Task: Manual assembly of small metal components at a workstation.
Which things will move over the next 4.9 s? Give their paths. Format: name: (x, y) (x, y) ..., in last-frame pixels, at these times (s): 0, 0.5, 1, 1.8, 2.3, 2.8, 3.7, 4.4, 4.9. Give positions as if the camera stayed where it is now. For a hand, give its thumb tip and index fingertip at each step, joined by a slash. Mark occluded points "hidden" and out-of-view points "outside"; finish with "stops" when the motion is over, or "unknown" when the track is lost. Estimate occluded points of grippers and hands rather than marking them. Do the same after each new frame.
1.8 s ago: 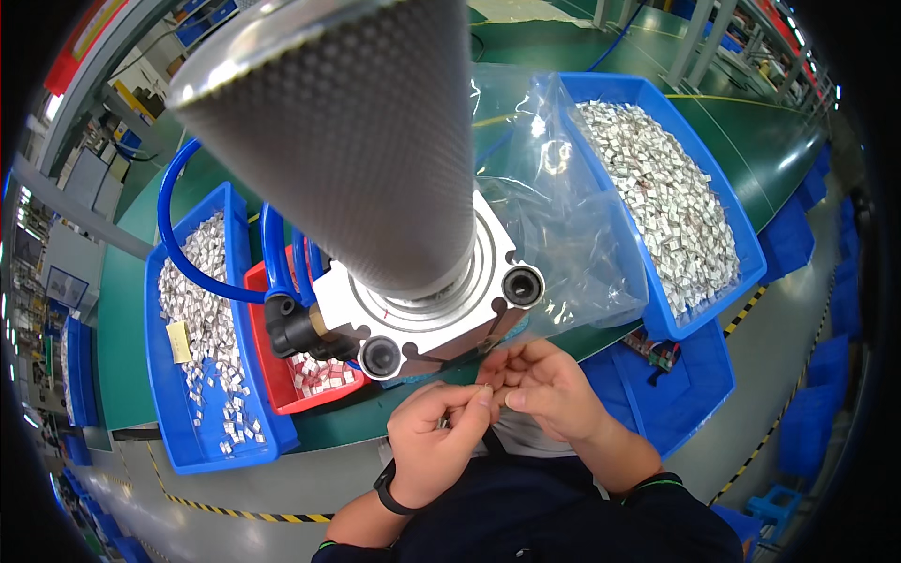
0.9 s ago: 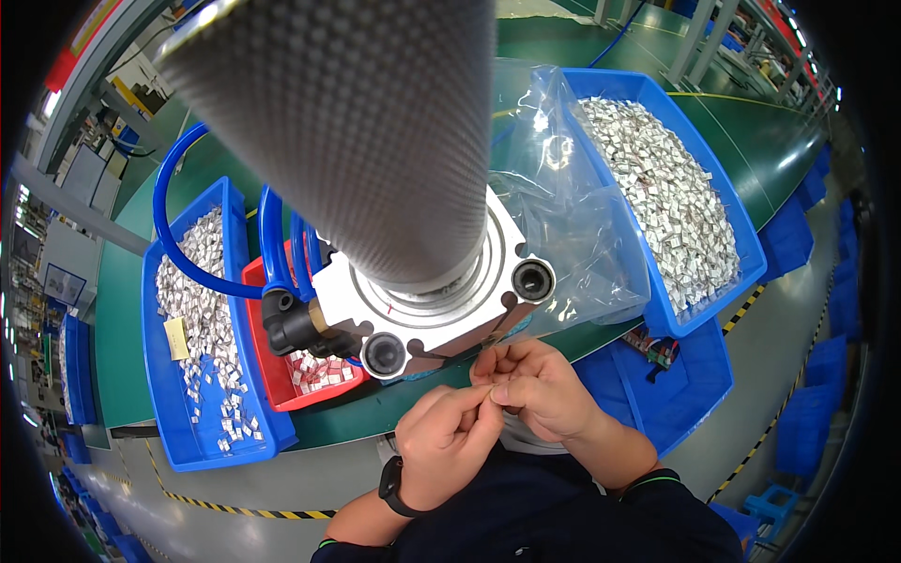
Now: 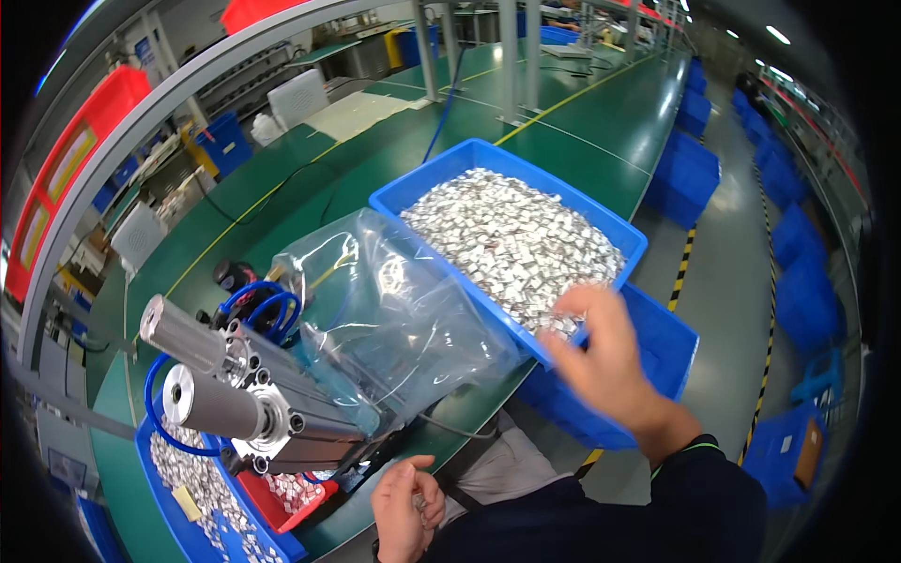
small white metal component: hidden hidden hidden (453, 443) (478, 370) (490, 330) stops
handful of small white metal components: hidden hidden hidden hidden (542, 210) (556, 196) stops
left hand: (409, 470)/(429, 468) (452, 440)/(476, 435) (427, 445)/(448, 435) (439, 439)/(443, 436) (467, 369)/(468, 365) (480, 328)/(484, 328) stops
right hand: (520, 395)/(532, 381) (481, 482)/(471, 473) (455, 476)/(457, 471) (565, 278)/(557, 267) (549, 228)/(538, 215) (558, 193)/(545, 193) stops

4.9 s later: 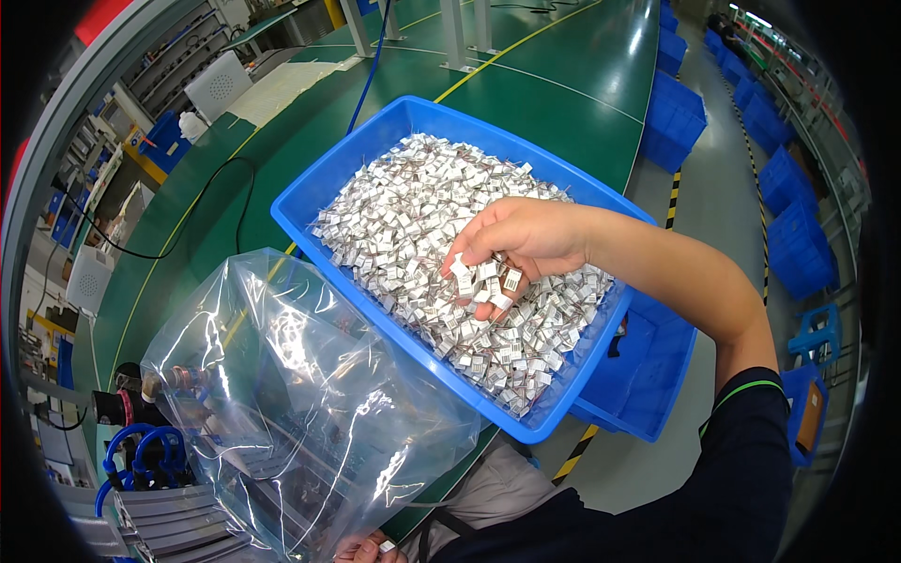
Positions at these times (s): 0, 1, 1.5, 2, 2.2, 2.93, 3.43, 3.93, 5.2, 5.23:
small white metal component: (386, 546) outside outside outside outside outside outside outside hidden hidden
handful of small white metal components: (486, 280) outside hidden hidden hidden hidden hidden outside outside outside
left hand: (370, 545)/(376, 543) outside outside outside outside outside outside outside outside outside
right hand: (472, 261)/(448, 275) outside outside outside outside outside outside outside outside outside

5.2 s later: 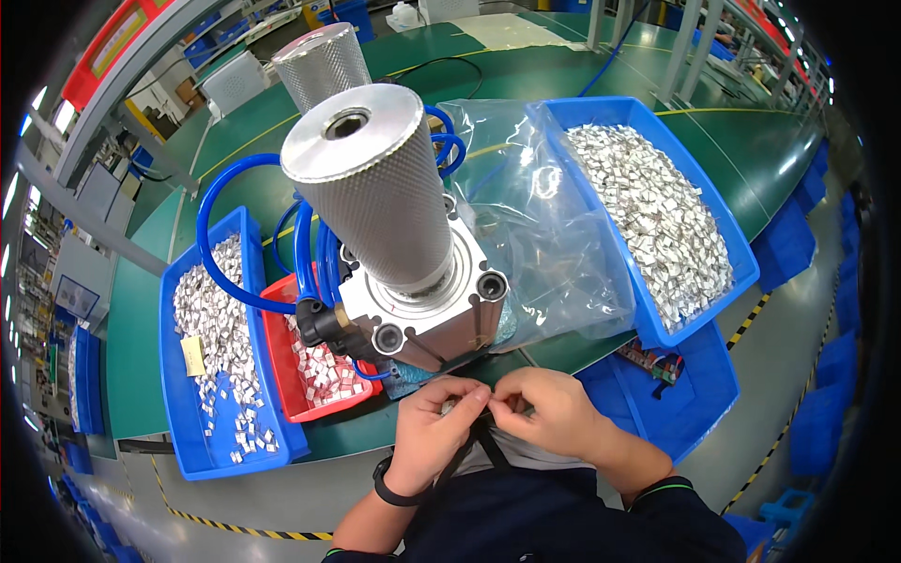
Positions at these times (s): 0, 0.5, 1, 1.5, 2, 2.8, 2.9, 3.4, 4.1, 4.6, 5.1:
handful of small white metal components: (448, 405) hidden hidden hidden hidden (481, 440) (474, 439) (470, 431) hidden hidden hidden
small white metal component: hidden (489, 390) (479, 358) (476, 352) (491, 361) hidden hidden hidden hidden hidden hidden
small white metal component: hidden hidden hidden hidden hidden hidden hidden hidden (489, 369) (485, 359) (478, 347)
left hand: (481, 393)/(482, 386) (470, 379)/(484, 374) (459, 368)/(469, 360) (458, 364)/(467, 360) (464, 365)/(473, 359) (467, 394)/(502, 391) (463, 392)/(498, 390) (470, 393)/(492, 392) (481, 377)/(493, 396) (458, 366)/(473, 370) (457, 365)/(470, 369)
right hand: (498, 407)/(501, 394) (502, 395)/(496, 383) (493, 363)/(486, 351) (491, 357)/(483, 345) (505, 367)/(499, 355) (506, 448)/(499, 430) (500, 444)/(492, 426) (501, 426)/(501, 416) (505, 377)/(496, 365) (501, 360)/(490, 351) (498, 348)/(485, 338)

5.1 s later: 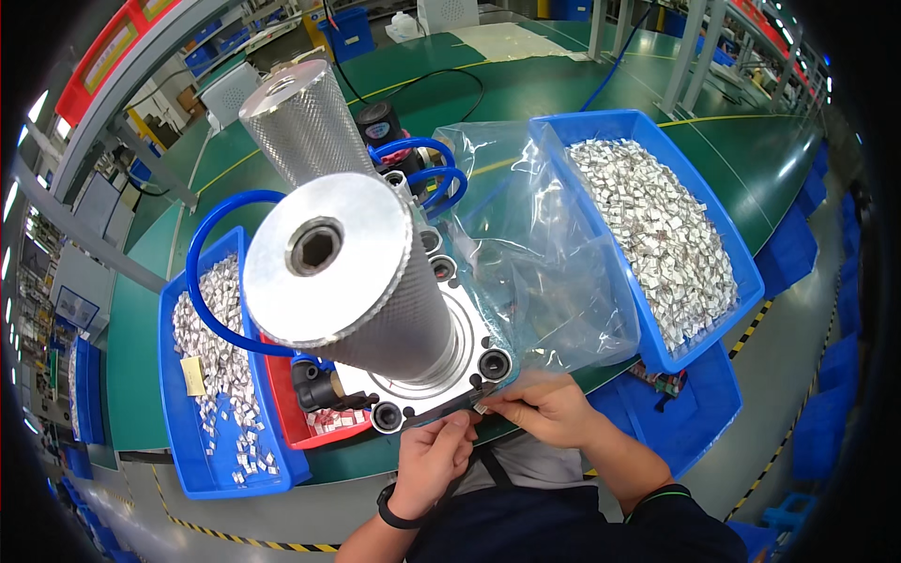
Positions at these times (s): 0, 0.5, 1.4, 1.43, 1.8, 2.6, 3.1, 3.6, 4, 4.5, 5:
left hand: (458, 420)/(472, 422) (458, 421)/(470, 422) (464, 454)/(503, 438) (463, 454)/(501, 438) (459, 459)/(491, 440) (464, 433)/(476, 430) (459, 421)/(472, 415) (460, 421)/(471, 415) (467, 423)/(479, 417) (467, 445)/(502, 437) (453, 449)/(485, 430)
right hand: (500, 409)/(487, 399) (499, 413)/(486, 403) (503, 493)/(503, 481) (499, 492)/(501, 481) (499, 471)/(509, 456) (501, 442)/(499, 431) (498, 414)/(494, 402) (499, 408)/(493, 399) (503, 418)/(500, 401) (646, 415)/(650, 392) (510, 472)/(508, 455)

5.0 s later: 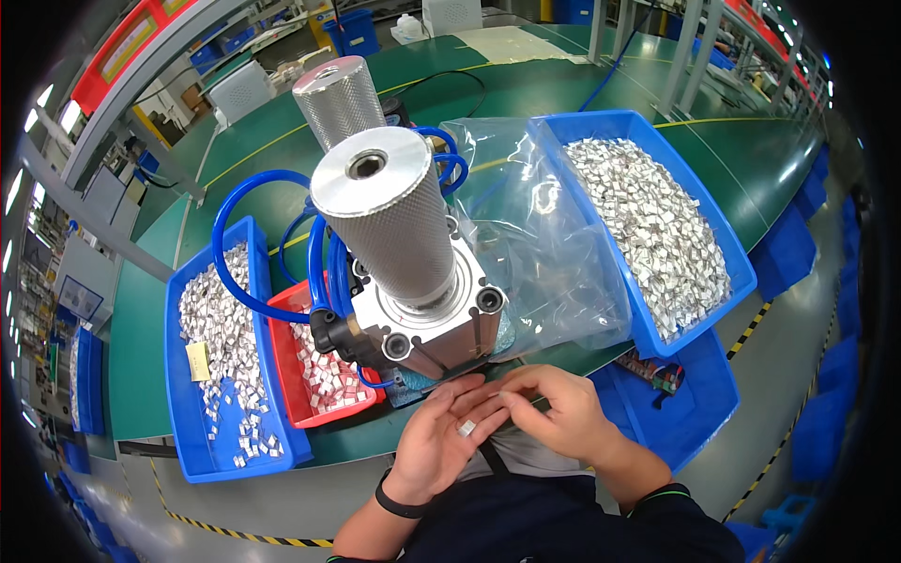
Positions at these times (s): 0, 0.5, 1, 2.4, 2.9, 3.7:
small white metal component: (497, 396) (492, 388) (485, 360) hidden hidden hidden
small white metal component: hidden hidden hidden hidden (502, 418) (486, 407)
left hand: (453, 388)/(482, 374) (470, 384)/(487, 376) (455, 373)/(472, 370) (465, 389)/(496, 386) (481, 417)/(497, 380) (468, 404)/(479, 398)
right hand: (505, 411)/(504, 393) (498, 400)/(498, 386) (497, 367)/(492, 356) (655, 340)/(661, 319) (510, 419)/(505, 407) (492, 422)/(488, 409)

